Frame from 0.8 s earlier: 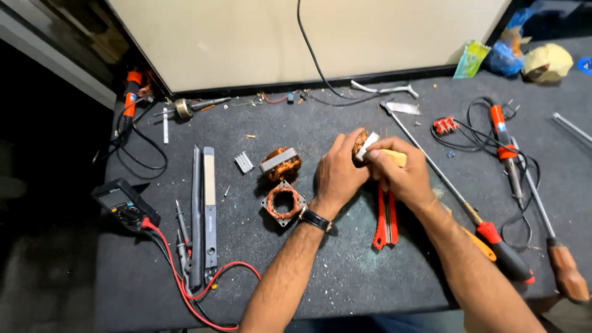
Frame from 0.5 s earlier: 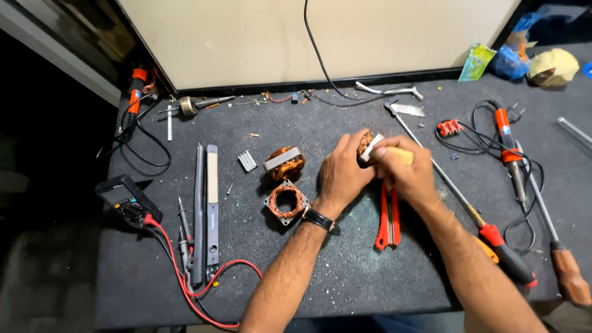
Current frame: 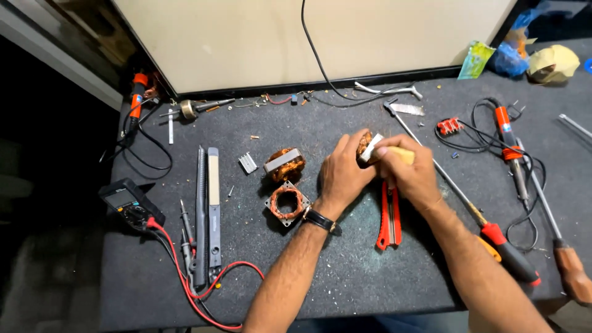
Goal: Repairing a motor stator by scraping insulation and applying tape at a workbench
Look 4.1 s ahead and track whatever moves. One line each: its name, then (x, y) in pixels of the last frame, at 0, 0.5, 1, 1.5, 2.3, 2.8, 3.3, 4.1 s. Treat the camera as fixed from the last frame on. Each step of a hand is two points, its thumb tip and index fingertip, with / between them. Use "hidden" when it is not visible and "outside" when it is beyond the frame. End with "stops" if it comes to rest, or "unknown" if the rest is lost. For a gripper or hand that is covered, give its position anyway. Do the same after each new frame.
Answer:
right hand: (379, 151)/(376, 146) (378, 155)/(374, 150) (373, 160)/(369, 155) (376, 156)/(372, 151) (379, 150)/(376, 143) (378, 148)/(374, 142) (384, 140)/(380, 134) (378, 141)/(376, 134)

